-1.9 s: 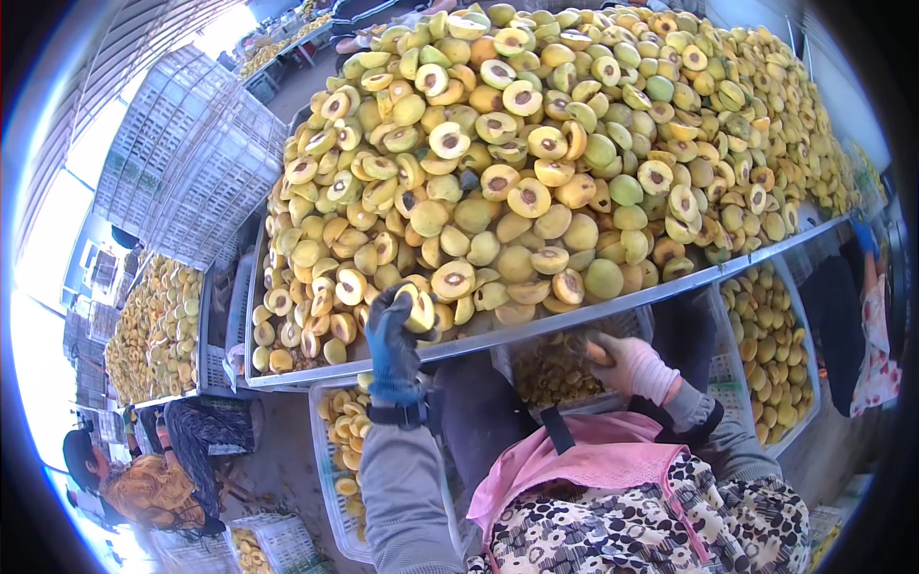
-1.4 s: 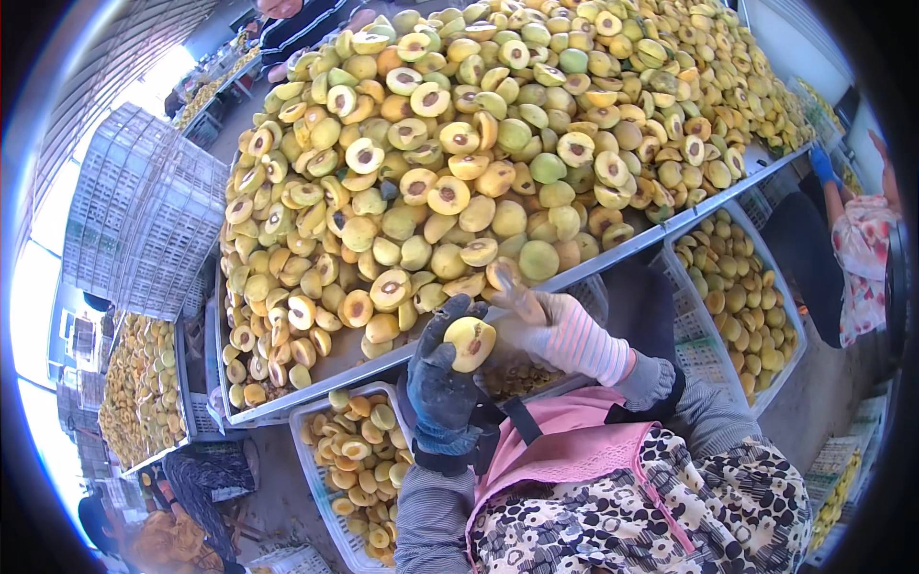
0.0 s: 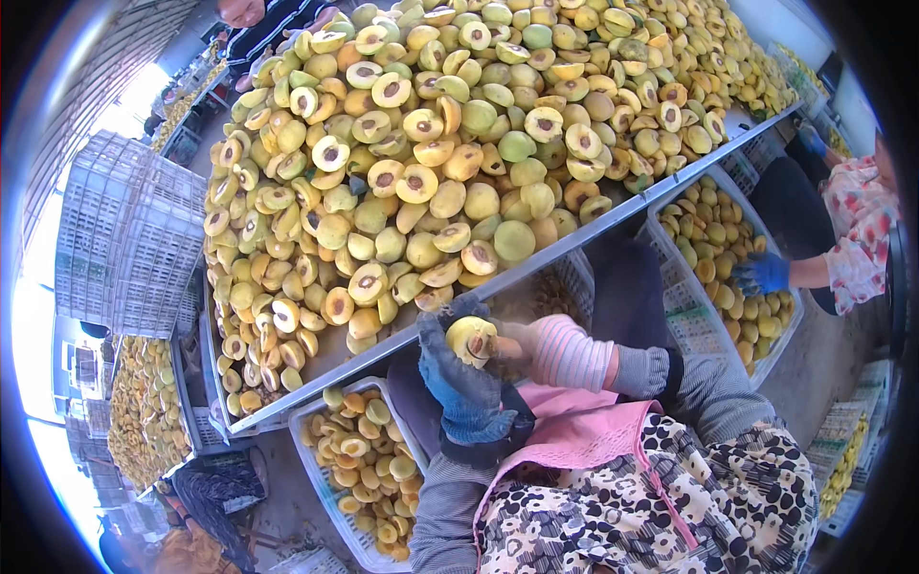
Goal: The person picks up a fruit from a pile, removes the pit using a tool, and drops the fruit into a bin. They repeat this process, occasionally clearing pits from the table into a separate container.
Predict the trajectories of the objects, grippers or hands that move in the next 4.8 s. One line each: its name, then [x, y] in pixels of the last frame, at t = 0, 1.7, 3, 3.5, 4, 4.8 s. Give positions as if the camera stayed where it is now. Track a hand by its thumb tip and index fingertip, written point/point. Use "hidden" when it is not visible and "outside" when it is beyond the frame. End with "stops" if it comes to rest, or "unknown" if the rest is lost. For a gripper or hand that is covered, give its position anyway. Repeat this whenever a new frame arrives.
wooden-handled pitting tool: [498, 346] [490, 320] [499, 360] [533, 335] [522, 331] [481, 336]
peach half with reddish pit: [339, 304] [375, 323] [471, 340] [366, 395] hidden hidden
yellow peach half: hidden hidden [363, 336] [363, 336] [392, 336] [450, 335]
left hand: [453, 316]/[465, 300] [377, 326]/[357, 310] [464, 322]/[466, 306] [359, 385]/[349, 375] [369, 328]/[343, 326] [461, 319]/[436, 297]
right hand: [511, 353]/[492, 332] [492, 336]/[479, 309] [496, 381]/[495, 380] [540, 341]/[546, 340] [529, 333]/[533, 327] [498, 350]/[476, 325]

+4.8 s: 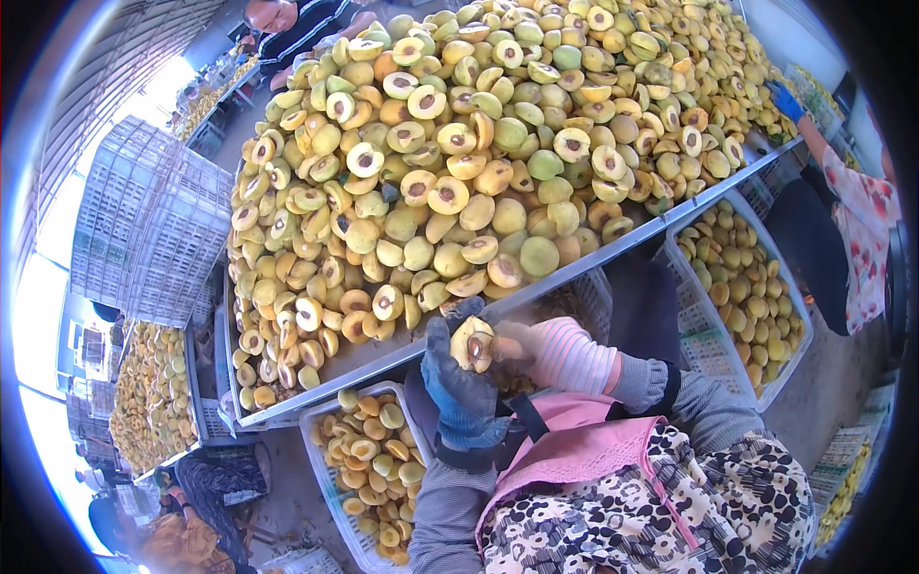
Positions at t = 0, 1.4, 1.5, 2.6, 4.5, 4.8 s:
wooden-handled pitting tool: [500, 347] [538, 340] [532, 338] [505, 356] [559, 354] [503, 333]
yellow peach half: [378, 326] [370, 340] [364, 342] [477, 348] hidden hidden
orange-yellow peach half: [355, 326] [355, 326] [355, 326] [355, 326] [365, 319] [376, 326]
left hand: [483, 329]/[460, 306] [376, 334]/[359, 320] [366, 332]/[358, 319] [425, 335]/[475, 312] [377, 324]/[353, 317] [377, 330]/[366, 304]
right hand: [516, 362]/[496, 336] [547, 350]/[548, 341] [541, 349]/[539, 336] [521, 367]/[506, 347] [576, 360]/[577, 352] [502, 345]/[492, 322]

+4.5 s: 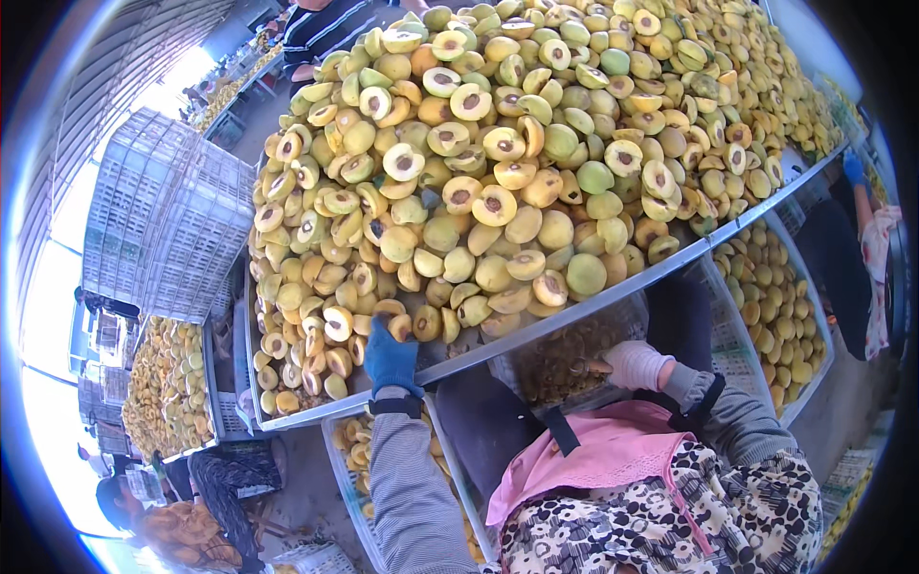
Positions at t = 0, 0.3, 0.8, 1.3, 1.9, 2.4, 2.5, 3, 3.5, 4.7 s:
wooden-handled pitting tool: [593, 367] [546, 351] [535, 356] [550, 388] [591, 354] [566, 344] [555, 343] [553, 352] [574, 364] [620, 344]
orange-yellow peach half: [398, 327] [416, 343] [514, 368] [536, 375] hidden hidden hidden hidden hidden hidden
yellow peach half: [427, 323] [427, 323] [427, 323] [427, 323] [427, 323] [432, 342] [455, 344] [522, 358] [549, 348] hidden
left hand: [410, 331]/[384, 322] [414, 344]/[402, 315] [531, 346]/[501, 324] [543, 366]/[496, 329] [393, 367]/[359, 363] [432, 336]/[427, 313] [439, 341]/[437, 311] [534, 350]/[508, 318] [531, 333]/[536, 312] [435, 422]/[413, 416]
right hand: [610, 375]/[611, 367] [545, 364]/[534, 339] [538, 369]/[525, 342] [553, 413]/[546, 399] [601, 360]/[604, 356] [566, 363]/[550, 327] [554, 361]/[536, 321] [563, 366]/[543, 325] [567, 384]/[555, 362] [627, 351]/[633, 348]

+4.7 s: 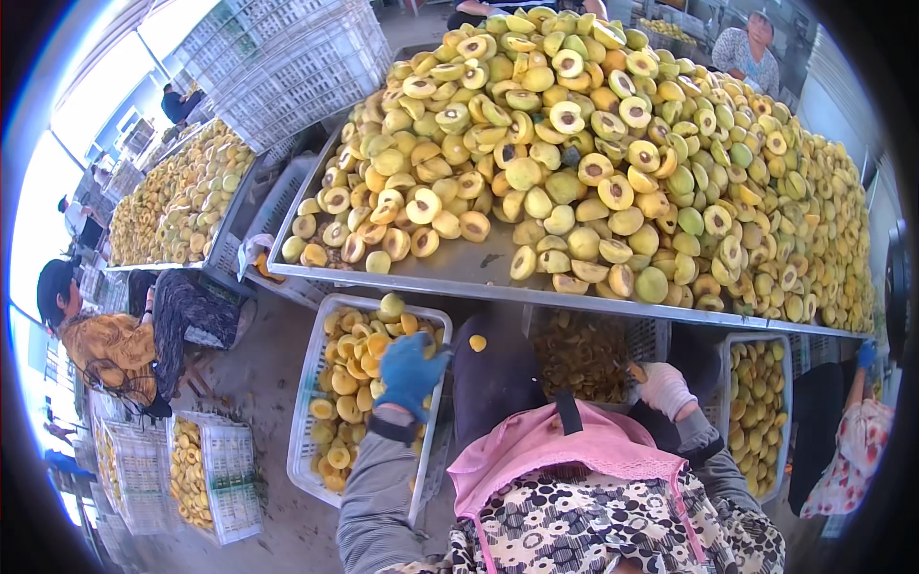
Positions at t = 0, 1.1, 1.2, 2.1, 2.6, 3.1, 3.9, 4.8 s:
wooden-handled pitting tool: [633, 372] [614, 344] [607, 342] [599, 338] [592, 348] [616, 335] [597, 346] [589, 382]
yellow-green peach half: [524, 263] [537, 267] [541, 281] [585, 313] [590, 329] [593, 316] [599, 328] [496, 340]
left hand: [453, 351]/[433, 337] [520, 242]/[528, 240] [517, 254]/[536, 251] [582, 294]/[587, 277] [583, 297]/[596, 295] [588, 289]/[595, 286] [614, 332]/[609, 294] [491, 295]/[504, 322]
right hand: [637, 380]/[641, 381] [610, 356]/[612, 343] [604, 355]/[603, 338] [603, 355]/[605, 313] [600, 363]/[596, 333] [601, 344]/[597, 324] [601, 368]/[603, 324] [599, 401]/[597, 397]

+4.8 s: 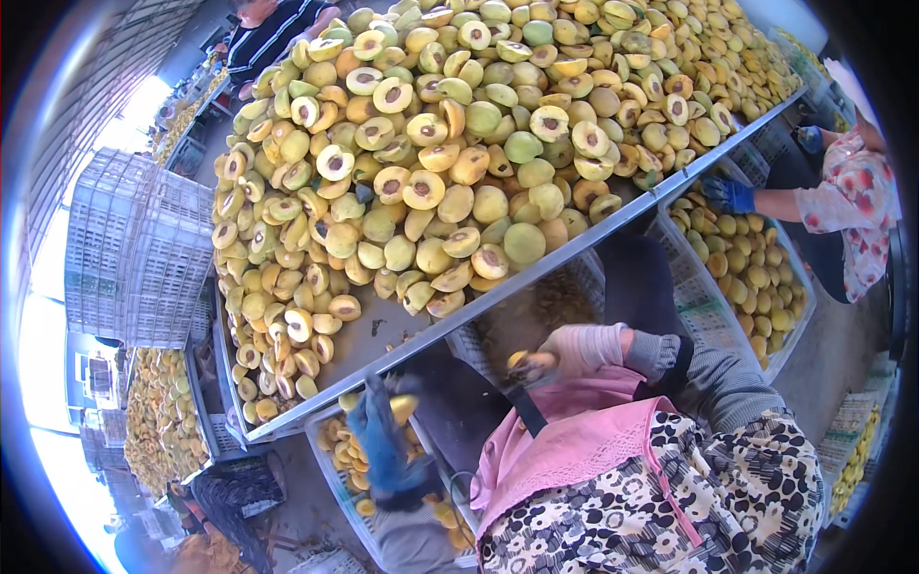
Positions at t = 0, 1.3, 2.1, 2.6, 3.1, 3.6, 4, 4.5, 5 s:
wooden-handled pitting tool: [531, 362] [506, 328] [504, 334] [513, 343] [542, 358] [563, 328] [547, 344] [485, 332] [494, 339]
yellow peach half: [418, 297] [474, 338] [476, 340] [486, 346] [502, 353] hidden hidden hidden hidden
yellow peach half: hidden [410, 295] [410, 295] [410, 295] [410, 295] [410, 295] [410, 295] [429, 322] [466, 332]
left hand: [366, 380]/[399, 388] [437, 331]/[462, 297] [478, 324]/[458, 307] [465, 330]/[476, 310] [492, 320]/[510, 308] [366, 425]/[351, 422] [421, 304]/[396, 286] [435, 314]/[410, 288] [474, 317]/[432, 295]
right hand: [552, 374]/[550, 367] [531, 342]/[501, 305] [531, 345]/[508, 324] [525, 358]/[511, 343] [542, 396]/[530, 392] [576, 330]/[576, 327] [557, 346]/[559, 342] [483, 343]/[477, 321] [498, 350]/[496, 334]

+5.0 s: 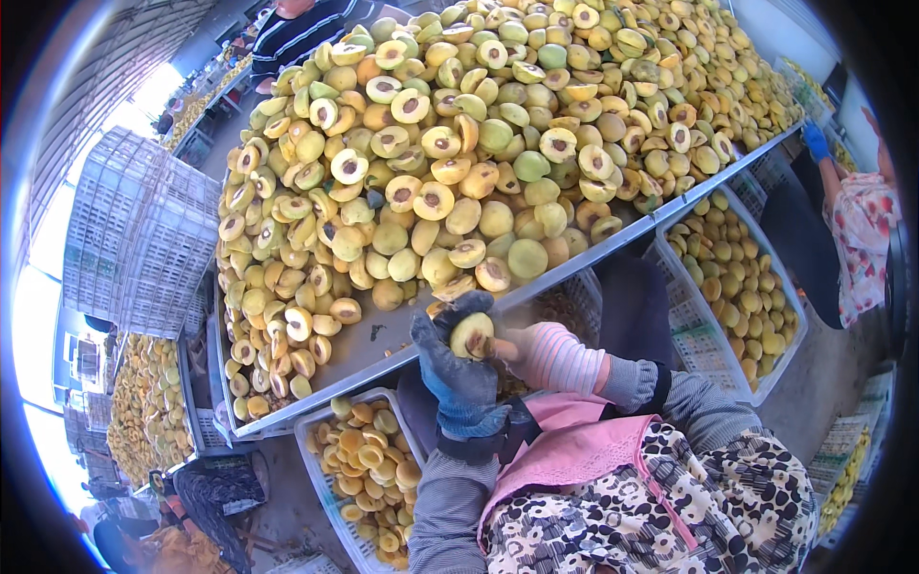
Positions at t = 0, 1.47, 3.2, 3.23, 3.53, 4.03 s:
wooden-handled pitting tool: [497, 347] [480, 314] [503, 305] [507, 309] [506, 326] [505, 341]
pale yellow peach half: hidden hidden [454, 311] [457, 312] [477, 323] [480, 336]
left hand: [482, 321]/[443, 297] [430, 294]/[420, 279] [429, 305]/[449, 276] [429, 306]/[448, 276] [464, 320]/[456, 287] [433, 323]/[457, 297]
right hand: [500, 357]/[499, 342] [489, 330]/[486, 319] [502, 332]/[488, 290] [512, 333]/[497, 287] [531, 342]/[502, 290] [517, 348]/[496, 318]

